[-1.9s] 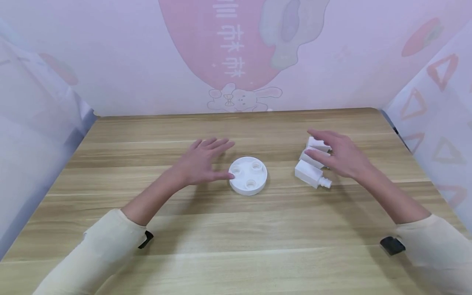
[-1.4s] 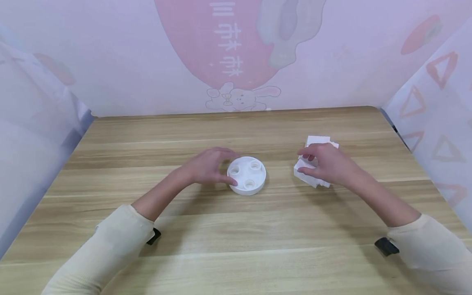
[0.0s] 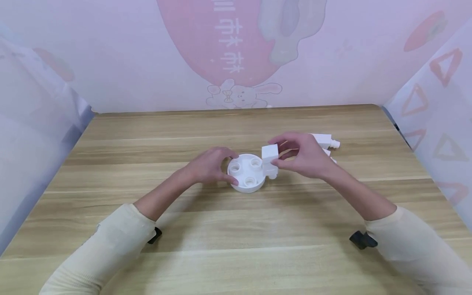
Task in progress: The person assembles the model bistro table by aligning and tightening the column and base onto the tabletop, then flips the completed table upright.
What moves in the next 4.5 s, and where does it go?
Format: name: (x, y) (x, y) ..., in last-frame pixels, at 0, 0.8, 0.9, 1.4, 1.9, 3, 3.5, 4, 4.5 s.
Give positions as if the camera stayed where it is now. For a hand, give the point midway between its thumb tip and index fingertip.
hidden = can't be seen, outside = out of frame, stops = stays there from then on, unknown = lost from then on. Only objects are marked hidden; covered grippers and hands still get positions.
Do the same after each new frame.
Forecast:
white square threaded table leg: (270, 161) (252, 166) (252, 166) (255, 171) (253, 175) (248, 175) (244, 172) (245, 173) (251, 170)
right hand: (262, 154) (246, 162) (246, 163) (250, 169) (246, 175) (238, 174) (231, 171) (231, 167) (247, 169)

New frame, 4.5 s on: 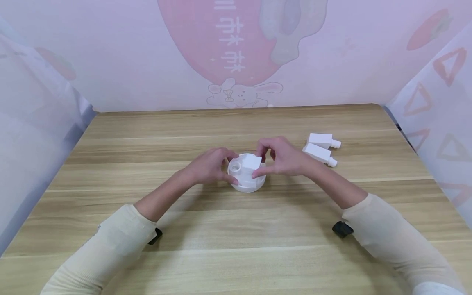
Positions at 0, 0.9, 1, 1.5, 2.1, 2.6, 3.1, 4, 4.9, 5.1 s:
white square threaded table leg: (251, 170) (255, 172) (255, 172) (255, 174) (252, 177) (252, 177) (251, 177) (251, 177) (248, 176) (244, 176)
left hand: (230, 171) (229, 170) (229, 170) (230, 170) (230, 170) (230, 170) (230, 170) (230, 167) (242, 178) (237, 177)
right hand: (247, 168) (250, 172) (248, 173) (247, 172) (245, 179) (241, 178) (242, 178) (255, 168) (300, 150) (300, 150)

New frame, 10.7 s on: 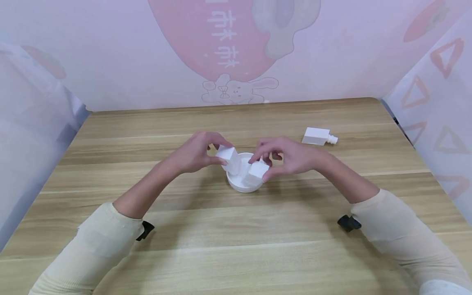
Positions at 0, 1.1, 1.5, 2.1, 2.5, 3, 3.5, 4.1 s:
white square threaded table leg: (256, 173) (250, 178) (245, 172) (242, 173) (249, 168) (250, 169) (255, 172) (254, 175)
right hand: (247, 173) (241, 175) (242, 172) (231, 168) (245, 168) (240, 167) (250, 171) (247, 174)

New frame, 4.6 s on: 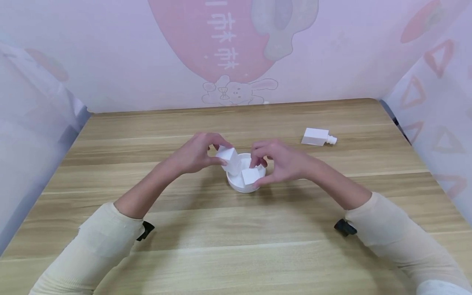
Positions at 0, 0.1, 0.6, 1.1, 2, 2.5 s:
left hand: (220, 157) (220, 156) (220, 156) (220, 157) (220, 157) (238, 173)
right hand: (246, 179) (243, 180) (242, 180) (242, 178) (244, 179) (276, 146)

